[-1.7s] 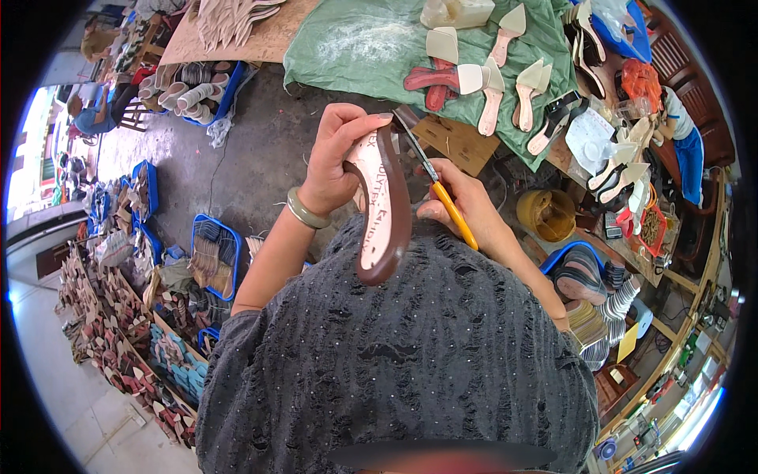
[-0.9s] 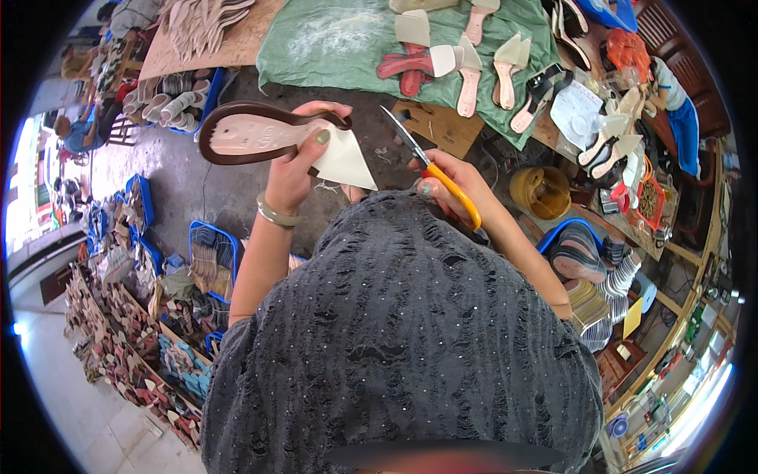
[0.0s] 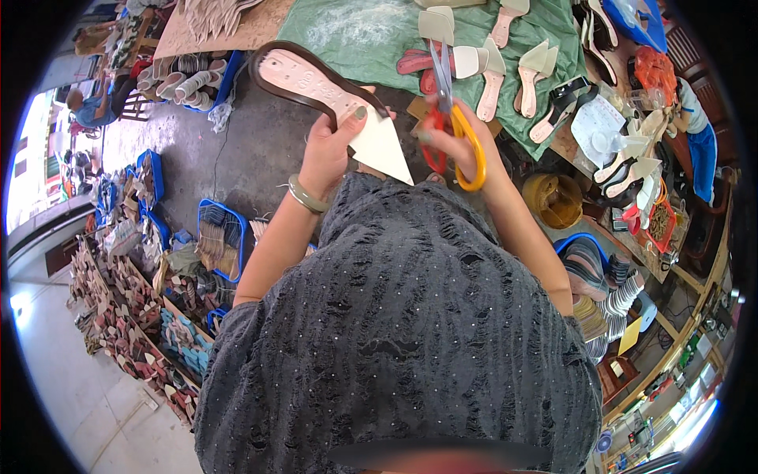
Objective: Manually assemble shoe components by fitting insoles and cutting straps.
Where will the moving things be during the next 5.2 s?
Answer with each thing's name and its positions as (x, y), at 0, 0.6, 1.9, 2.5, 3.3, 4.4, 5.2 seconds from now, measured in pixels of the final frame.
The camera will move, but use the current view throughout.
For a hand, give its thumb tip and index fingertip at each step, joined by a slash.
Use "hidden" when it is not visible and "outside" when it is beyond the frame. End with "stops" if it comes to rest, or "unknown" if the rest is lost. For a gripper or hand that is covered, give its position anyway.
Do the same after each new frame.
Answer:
pointed insole with brown edge trim: (335, 104) (310, 67) (357, 47) (444, 76) (577, 191) (604, 123) (604, 126)
scissors with yellow and red handles: (450, 121) (353, 58) (524, 154) (556, 133) (567, 148) stops
left hand: (363, 113)/(371, 93) (314, 74)/(323, 66) (362, 49)/(368, 56) (454, 79)/(452, 83) (554, 136)/(561, 135) (597, 130)/(596, 142) (601, 133)/(596, 143)
right hand: (423, 136)/(427, 107) (341, 82)/(353, 57) (508, 160)/(533, 158) (554, 140)/(559, 137) (611, 191)/(610, 180) (600, 197)/(597, 196) (595, 195)/(596, 192)

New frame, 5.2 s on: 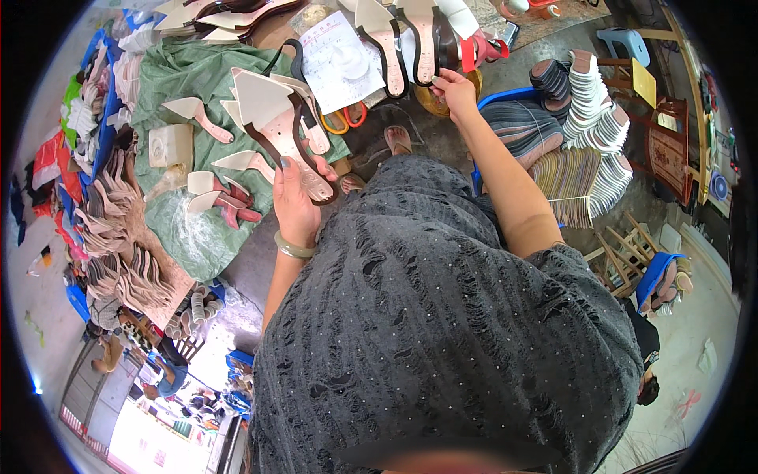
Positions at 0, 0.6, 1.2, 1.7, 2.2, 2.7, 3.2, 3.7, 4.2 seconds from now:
pointed insole with brown edge trim: (284, 133) (278, 143) (275, 147) (296, 96) (401, 6) (429, 51) (332, 95) (429, 89) outside
long brown leather strap: (448, 45) (439, 32) (462, 14) (437, 5) (437, 34) (458, 86) (405, 145) (456, 126) (526, 107)
left hand: (284, 158)/(309, 142) (282, 166)/(303, 147) (278, 173)/(298, 153) (320, 125)/(327, 106) (421, 35)/(414, 23) (439, 103)/(431, 88) (385, 150)/(372, 122) (434, 132)/(430, 110) outside
right hand: (432, 79)/(432, 71) (436, 53)/(440, 54) outside outside (452, 27)/(432, 12) (451, 10)/outside outside (445, 96)/(425, 105) (522, 107)/(504, 92)

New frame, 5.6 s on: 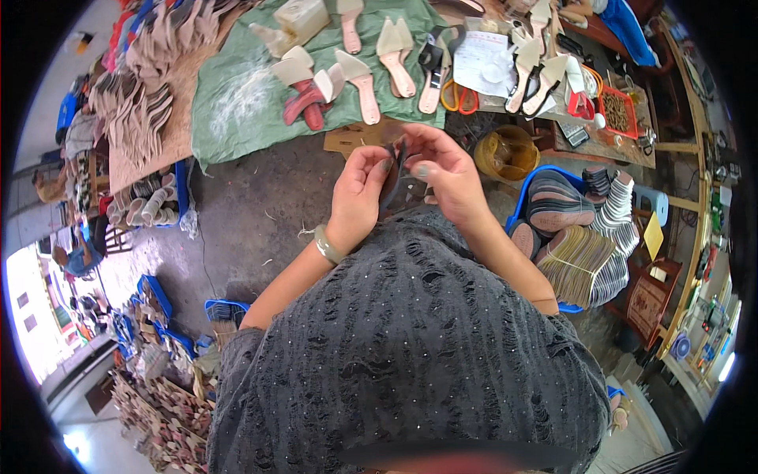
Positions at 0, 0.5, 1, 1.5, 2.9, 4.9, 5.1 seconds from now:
long brown leather strap: (393, 172) (298, 228) (299, 255) (361, 247) (474, 134) (372, 177) (367, 171)
left hand: (390, 164)/(393, 157) (309, 245)/(298, 219) (287, 253)/(292, 241) (330, 227)/(339, 233) (249, 191)/(285, 187) (194, 238)/(189, 246) (178, 247)/(180, 249)
right hand: (417, 160)/(408, 133) (310, 236)/(300, 212) (323, 258)/(313, 250) (392, 232)/(382, 237) (588, 176)/(553, 156) (625, 161)/(620, 129) (610, 146)/(606, 129)

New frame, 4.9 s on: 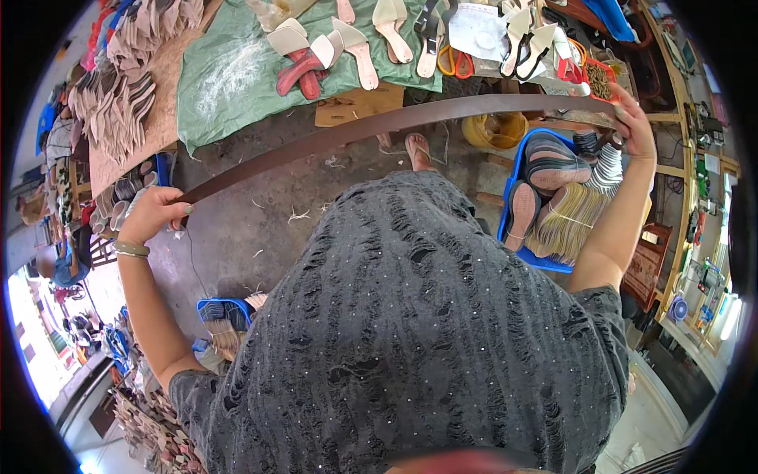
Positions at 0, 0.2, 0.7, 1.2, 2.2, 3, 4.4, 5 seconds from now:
scissors with yellow and red handles: (455, 60) (455, 60) (455, 60) (455, 60) (453, 64) (446, 128) (459, 83) (461, 68)
long brown leather strap: (397, 120) (385, 120) (410, 133) (284, 159) (369, 126) (386, 111) (371, 149) (365, 137)
left hand: (189, 211)/(183, 221) (169, 228)/(171, 231) (120, 276)/(122, 275) (146, 198)/(148, 179) (366, 125)/(378, 122) (384, 119)/(395, 125) (364, 151)/(375, 146) (347, 151)/(353, 141)
right hand: (620, 115)/(613, 89) (603, 106)/(598, 91) (647, 106)/(649, 93) (474, 173)/(474, 173) (450, 73)/(467, 69) (458, 160)/(433, 130) (455, 88)/(468, 75) (368, 73)/(380, 76)

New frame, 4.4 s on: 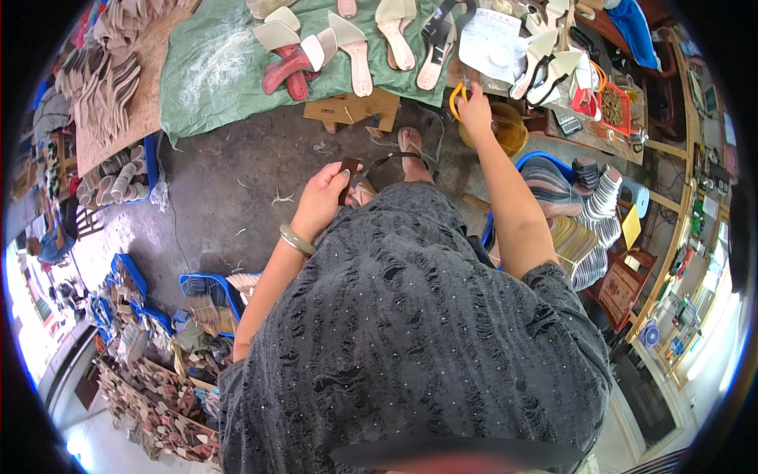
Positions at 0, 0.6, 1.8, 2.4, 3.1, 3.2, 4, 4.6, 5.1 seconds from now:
long brown leather strap: (353, 173) (348, 160) (360, 53) (348, 67) (286, 200) (284, 199) (211, 167) (209, 198) (232, 204)
pink insole with cream pointed toe: (355, 53) (355, 49) (297, 136) (257, 134) (223, 240) (221, 239) (177, 234) (166, 258) (186, 263)
left hand: (345, 176)/(357, 169) (327, 175)/(334, 163) (341, 91)/(342, 50) (195, 105)/(285, 56) (177, 209)/(231, 142) (173, 211)/(222, 139) (129, 235)/(163, 122) (113, 254)/(150, 159) (151, 244)/(200, 160)
right hand: (456, 97)/(473, 84) (363, 72)/(375, 76) (398, 34)/(386, 42) (333, 39)/(318, 20) (256, 147)/(249, 144) (251, 154)/(247, 147) (250, 156)/(224, 133) (252, 187)/(253, 198) (253, 211)/(264, 194)

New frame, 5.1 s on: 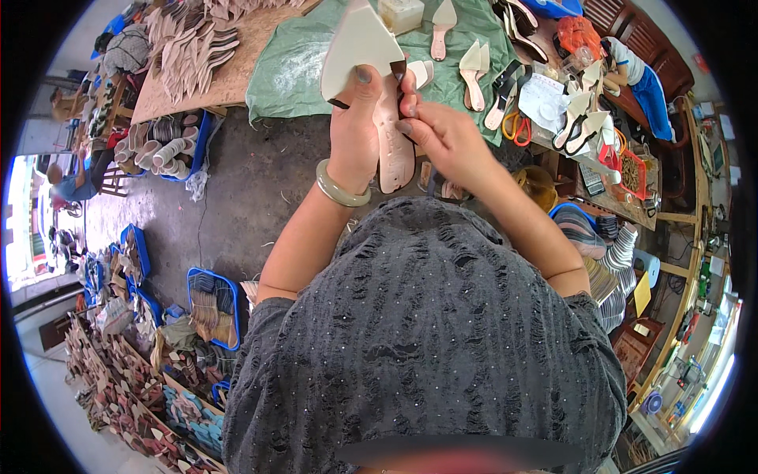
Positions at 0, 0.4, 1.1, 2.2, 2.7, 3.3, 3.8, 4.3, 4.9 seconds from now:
long brown leather strap: (403, 101) (415, 111) (391, 110) (424, 117) (471, 82) (390, 36) (374, 50) (355, 55) (402, 24)
pink insole with cream pointed toe: (379, 95) (387, 104) (333, 93) hidden (374, 151) (406, 120) (401, 138) (395, 152) (404, 140)
left hand: (355, 67)/(401, 59) (375, 62)/(412, 58) (357, 82)/(373, 70) (409, 112)/(404, 85) (429, 136)/(424, 118) (383, 53)/(402, 48) (403, 86)/(406, 77) (389, 89)/(394, 90) (395, 109)/(407, 93)
right hand: (404, 122)/(407, 121) (403, 99)/(398, 92) (412, 120)/(404, 91) (419, 119)/(417, 104) (494, 60)/(483, 36) (441, 84)/(431, 75) (405, 116)/(402, 100) (410, 145)/(410, 129) (407, 138)/(411, 124)

